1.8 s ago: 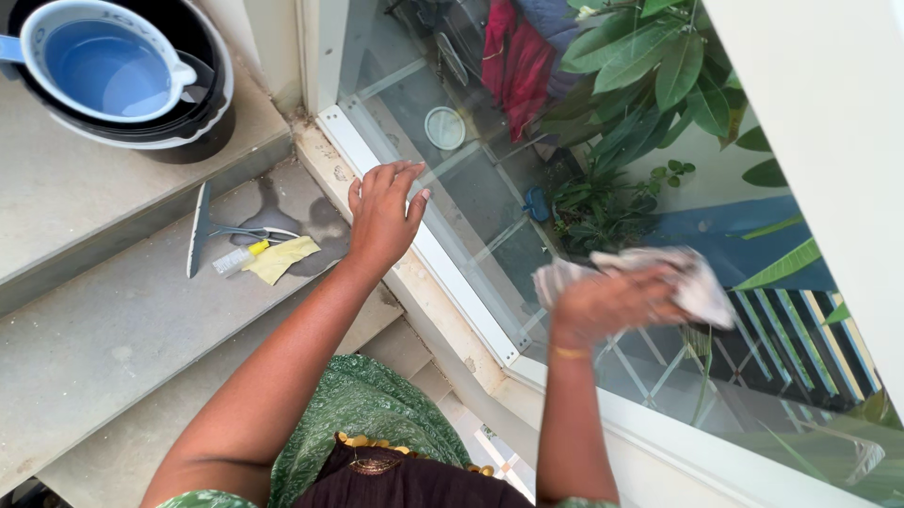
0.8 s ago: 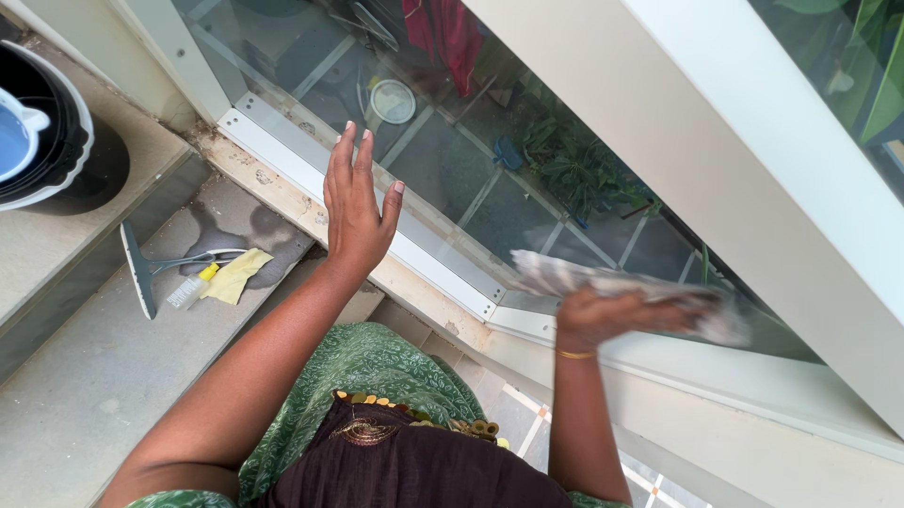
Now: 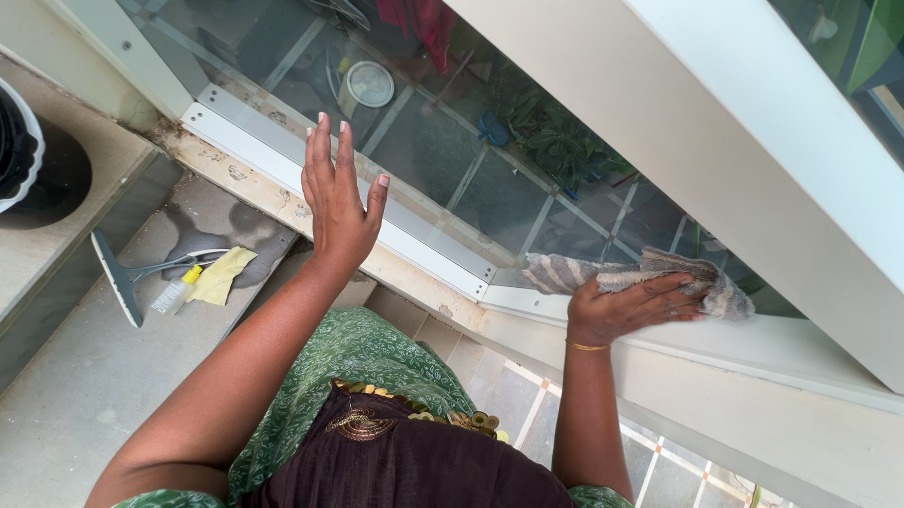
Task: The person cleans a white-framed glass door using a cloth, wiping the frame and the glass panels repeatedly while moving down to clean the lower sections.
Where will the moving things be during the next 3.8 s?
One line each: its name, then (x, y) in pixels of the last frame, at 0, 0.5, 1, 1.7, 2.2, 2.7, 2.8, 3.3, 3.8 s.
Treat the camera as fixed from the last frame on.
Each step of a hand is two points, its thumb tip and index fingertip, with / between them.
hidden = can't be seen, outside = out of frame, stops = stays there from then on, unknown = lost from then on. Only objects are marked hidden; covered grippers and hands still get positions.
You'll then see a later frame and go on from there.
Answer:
grey and white striped cloth: (643, 278) (506, 272) (467, 297) (685, 345) outside outside (891, 335) (676, 221) (314, 7)
left hand: (383, 176)/(346, 125) (402, 204)/(380, 154) (421, 252)/(417, 222) (446, 285)/(442, 262) (460, 287)/(458, 250) (428, 287)/(425, 247) (419, 285)/(417, 245) (355, 274)/(349, 232) (168, 225)/(120, 175)
right hand: (589, 270)/(670, 278) (485, 288)/(503, 267) (474, 304)/(473, 291) (740, 396)/(755, 391) outside outside outside outside outside

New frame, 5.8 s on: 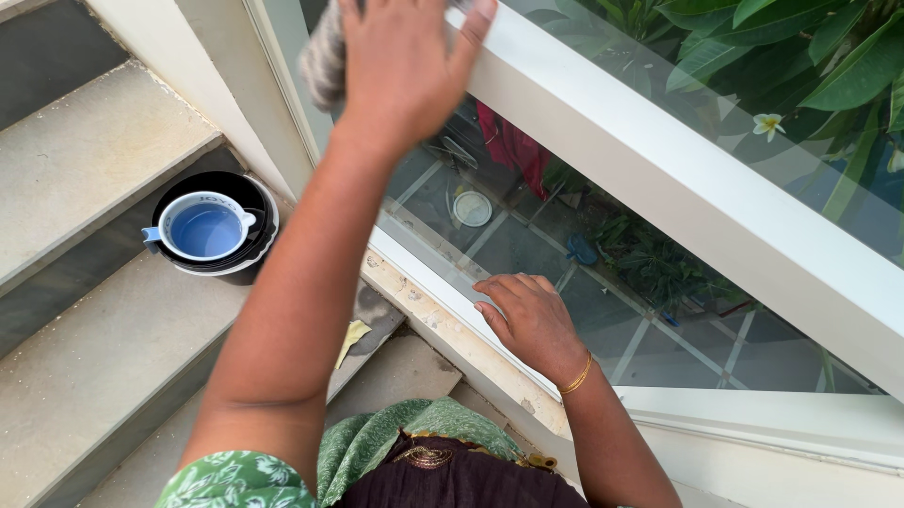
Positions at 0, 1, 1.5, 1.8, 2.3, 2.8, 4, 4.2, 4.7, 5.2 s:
grey and white striped cloth: (328, 59) (544, 114) (459, 97) (430, 92) (397, 85) (484, 207) (522, 308) (560, 286) (640, 285) (563, 197)
left hand: (479, 17)/outside (583, 180)/(630, 117) unknown
right hand: (478, 309)/(478, 290) (537, 330)/(540, 316) (544, 335)/(546, 321) (551, 336)/(553, 322) (527, 329)/(527, 316) (524, 325)/(524, 310) (567, 282)/(579, 278) (607, 283)/(619, 281) (595, 262)/(639, 241) (498, 193)/(526, 155)

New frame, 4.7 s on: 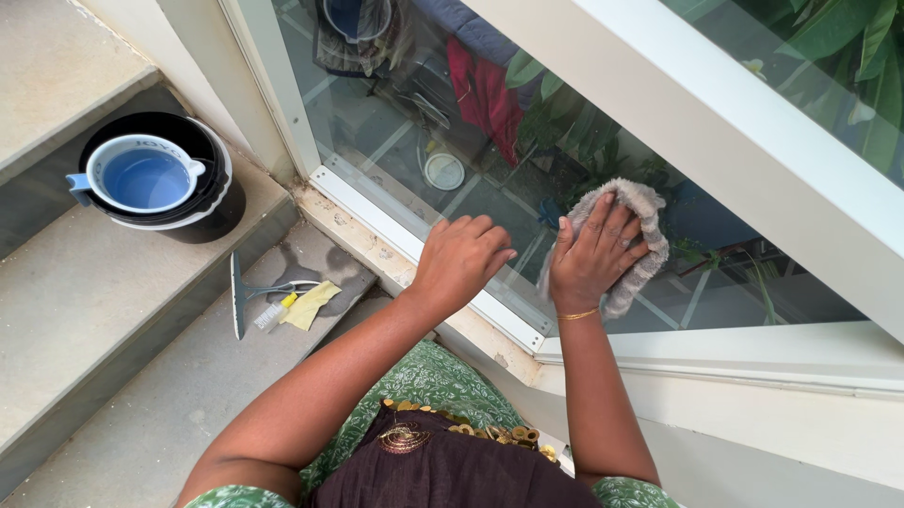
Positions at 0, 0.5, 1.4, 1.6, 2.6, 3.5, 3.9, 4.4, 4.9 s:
grey and white striped cloth: (610, 243) (536, 153) (521, 282) (471, 259) (270, 198) (237, 133) (216, 122) outside outside
left hand: (511, 254)/(500, 248) (424, 244)/(411, 238) (306, 292)/(297, 291) (304, 301)/(295, 300) (229, 296)/(225, 299) (179, 307)/(178, 312) (186, 304)/(186, 308) (158, 235)/(156, 237) (163, 224)/(162, 226)
right hand: (566, 220)/(611, 198) (469, 149)/(497, 107) (510, 298)/(496, 276) (456, 276)/(443, 253) (275, 172)/(275, 177) (253, 139)/(236, 110) (240, 107)/(220, 71) outside outside

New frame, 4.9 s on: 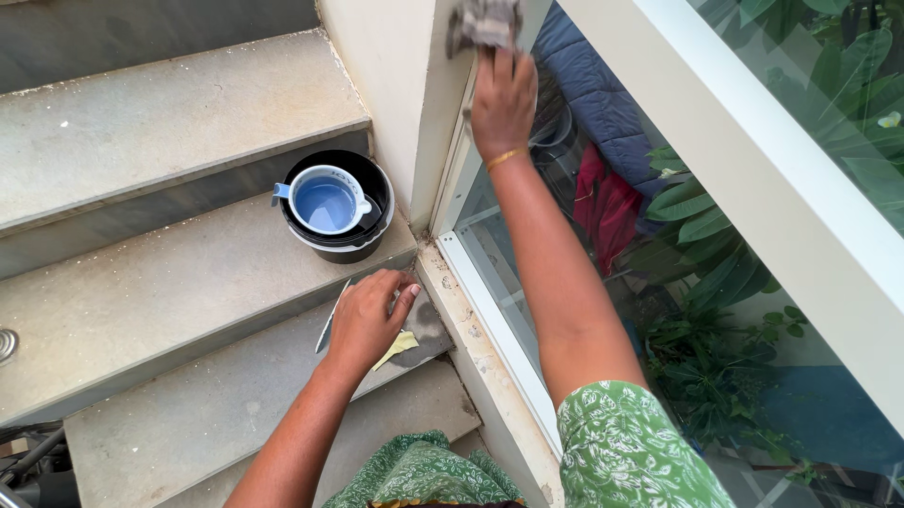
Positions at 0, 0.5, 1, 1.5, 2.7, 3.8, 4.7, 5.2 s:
grey and white striped cloth: (484, 28) (495, 75) (530, 106) (565, 137) outside outside (751, 416) (786, 478)
left hand: (416, 289)/(409, 286) (426, 297)/(418, 294) (459, 308)/(451, 305) (467, 321)/(456, 315) (645, 425)/(633, 411) (772, 475)/(762, 456) (686, 362)/(687, 352) (699, 434)/(703, 411)
right hand: (491, 67)/(491, 34) (516, 74)/(524, 28) unknown

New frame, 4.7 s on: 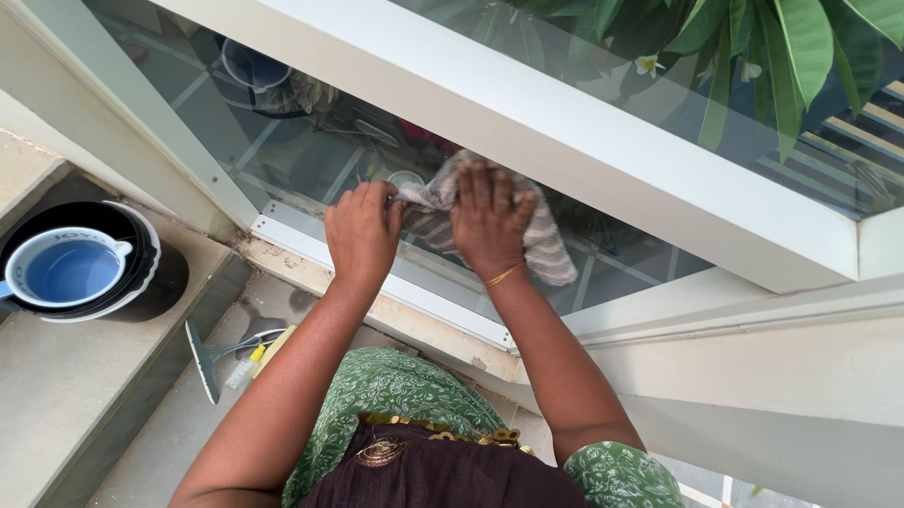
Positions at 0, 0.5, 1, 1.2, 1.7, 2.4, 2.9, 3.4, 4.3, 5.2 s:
grey and white striped cloth: (492, 212) (555, 241) (422, 189) (435, 195) (370, 149) (467, 216) (356, 191) (323, 132) (301, 131) (253, 99)
left hand: (403, 204)/(394, 196) (439, 260)/(430, 239) (407, 228)/(384, 184) (423, 218)/(399, 173) (355, 175)/(336, 140) (453, 250)/(444, 207) (345, 192)/(335, 172) (335, 150)/(314, 113) (304, 142)/(293, 104) (319, 112)/(300, 100)
right hand: (459, 202)/(466, 165) (529, 219)/(576, 195) (400, 176)/(392, 140) (431, 192)/(432, 158) (354, 149)/(343, 111) (469, 212)/(488, 192) (354, 193)/(336, 161) (343, 139)/(334, 106) (329, 158)/(330, 120) (316, 174)/(326, 128)

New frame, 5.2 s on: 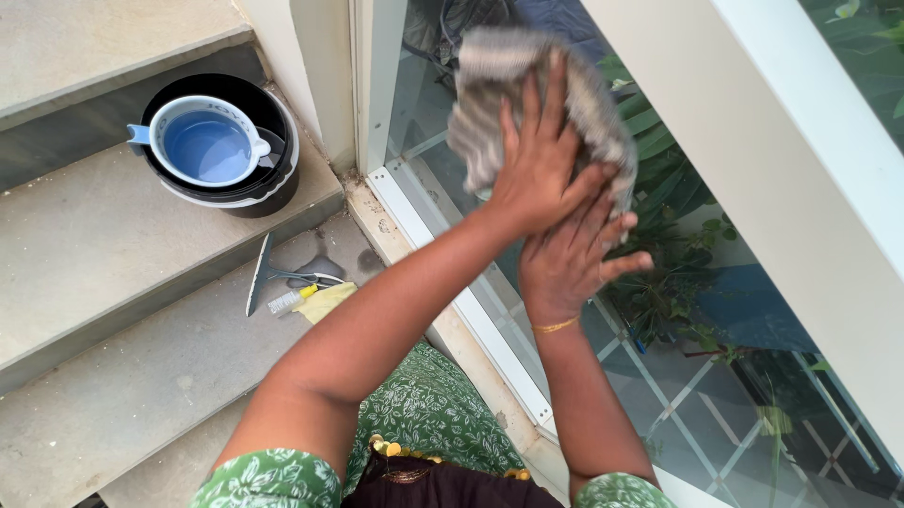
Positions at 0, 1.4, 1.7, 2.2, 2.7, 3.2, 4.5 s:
grey and white striped cloth: (540, 113) (449, 167) (453, 204) (547, 280) (588, 320) (545, 354) (551, 283)
left hand: (602, 165)/(571, 133) (447, 123)/(420, 113) (462, 167)/(430, 159) (561, 278)/(530, 259) (625, 343)/(602, 318) (546, 355)/(538, 339) (559, 266)/(551, 247)
right hand: (546, 210)/(600, 184) (663, 418)/(656, 406) (684, 434)/(671, 422) (692, 434)/(675, 419) (686, 447)/(678, 430) (597, 385)/(597, 369) (618, 338)/(614, 330)

